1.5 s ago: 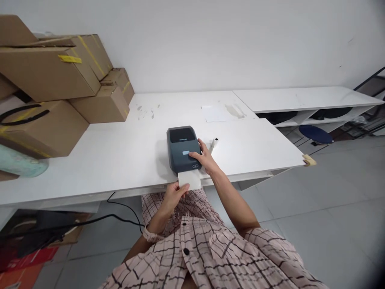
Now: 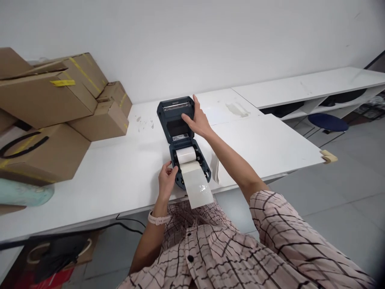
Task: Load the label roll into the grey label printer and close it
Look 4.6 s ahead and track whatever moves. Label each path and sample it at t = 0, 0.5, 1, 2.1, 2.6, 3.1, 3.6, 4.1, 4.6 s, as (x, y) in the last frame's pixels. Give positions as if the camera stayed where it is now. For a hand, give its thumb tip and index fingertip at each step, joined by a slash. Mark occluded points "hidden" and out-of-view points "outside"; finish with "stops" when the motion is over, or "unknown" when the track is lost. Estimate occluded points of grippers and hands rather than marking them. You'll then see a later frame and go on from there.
large white label roll: (186, 156) (185, 157) (210, 134) (208, 143) stops
small white paper roll: (220, 148) (220, 148) hidden (252, 132) (188, 162) stops
right hand: (183, 114)/(193, 91) (190, 162)/(176, 145) (211, 144)/(203, 118) (242, 134)/(231, 124) (185, 163)/(180, 161) (193, 181)/(185, 180) (197, 189)/(189, 184) (204, 188)/(187, 183) (203, 189)/(190, 185)

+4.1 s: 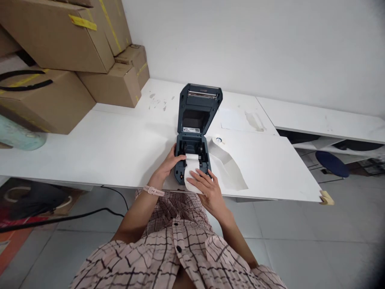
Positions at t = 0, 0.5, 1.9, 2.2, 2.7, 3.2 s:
grey label printer: (195, 135) (194, 134) (193, 156) stops
small white paper roll: (192, 158) (192, 159) (193, 194) stops
left hand: (187, 155)/(182, 142) (187, 155)/(182, 141) (189, 166)/(179, 151) (179, 176)/(173, 169) (197, 191)/(192, 196) (167, 174)/(170, 175)
right hand: (200, 189)/(186, 178) (199, 189)/(188, 181) (206, 165)/(209, 153) (207, 166)/(208, 152) (207, 165)/(209, 152) (196, 160)/(212, 141)

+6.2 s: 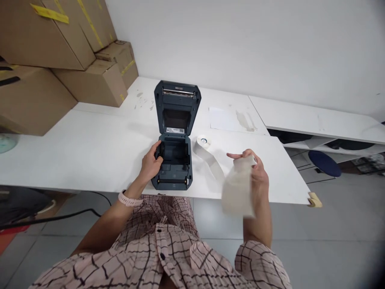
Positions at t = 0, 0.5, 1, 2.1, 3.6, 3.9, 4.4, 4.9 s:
large white label roll: (203, 146) (203, 146) (203, 146) (194, 138) (171, 155) stops
small white paper roll: (244, 165) (217, 149) (241, 162) (215, 154) stops
right hand: (244, 165)/(241, 159) (220, 156)/(218, 152) (245, 166)/(239, 167) (188, 144)/(187, 133) (168, 183)/(167, 177) (169, 182)/(165, 171) (169, 182)/(165, 173) (178, 164)/(177, 149)

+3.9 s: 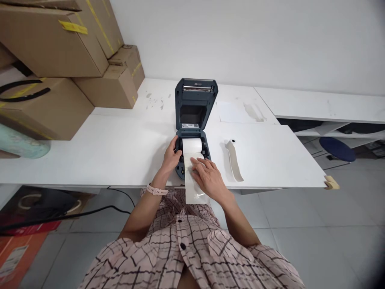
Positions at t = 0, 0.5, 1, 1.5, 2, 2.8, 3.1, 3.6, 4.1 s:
grey label printer: (194, 131) (193, 131) (194, 132) (195, 138) (194, 150) stops
large white label roll: (192, 147) (192, 147) (192, 148) (192, 147) (192, 147) (199, 191) stops
left hand: (182, 150)/(178, 134) (186, 157)/(177, 140) (191, 161)/(178, 144) (186, 172)/(168, 153) (189, 162)/(179, 148) (197, 191)/(194, 194) (187, 186)/(181, 196) (176, 162)/(175, 151) (174, 163)/(174, 152)
right hand: (192, 172)/(187, 163) (192, 172)/(187, 164) (203, 153)/(200, 140) (231, 108)/(214, 100) (209, 162)/(209, 150) (208, 164)/(211, 150) (201, 158)/(212, 140) (211, 159)/(212, 145) (218, 159)/(214, 147)

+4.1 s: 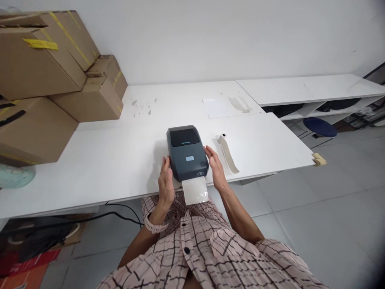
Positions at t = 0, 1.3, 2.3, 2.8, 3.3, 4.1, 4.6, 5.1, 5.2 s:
grey label printer: (187, 153) (183, 132) stops
large white label roll: (196, 190) (184, 149) (204, 136) stops
small white paper roll: (222, 139) (222, 139) (222, 139) (195, 141) (180, 152) (183, 153) stops
left hand: (169, 168)/(168, 156) (173, 155)/(171, 144) (173, 155)/(170, 145) (173, 155)/(170, 145) (174, 155)/(171, 145) (178, 152)/(171, 141) (179, 152)/(171, 142) (181, 154)/(172, 143) (184, 162)/(172, 149)
right hand: (210, 157)/(206, 145) (185, 158)/(175, 143) (225, 140)/(218, 128) (198, 148)/(188, 140) (186, 166)/(179, 164) (196, 181)/(182, 171) (196, 183)/(183, 171) (196, 189)/(185, 176) (201, 199)/(187, 182)

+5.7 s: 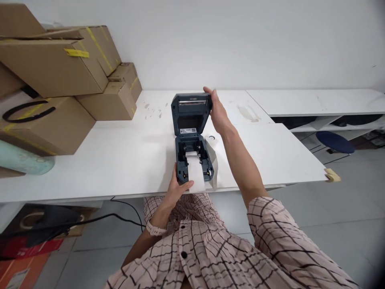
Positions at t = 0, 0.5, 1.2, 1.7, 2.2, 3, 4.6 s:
grey label printer: (192, 139) (193, 155) (193, 155) (194, 155) (194, 155) (190, 137) (190, 138)
small white paper roll: (192, 155) (192, 155) (192, 155) (200, 184) stops
left hand: (193, 178)/(177, 161) (184, 162)/(169, 154) (187, 183)/(188, 197) (197, 187)/(191, 200) (174, 168)/(175, 157) (185, 153)/(176, 144) (177, 154)/(177, 145)
right hand: (216, 88)/(200, 86) (203, 159)/(209, 145) (204, 163)/(209, 152) (199, 161)/(209, 143) (206, 158)/(209, 143) (194, 118)/(205, 98) (230, 150)/(226, 139)

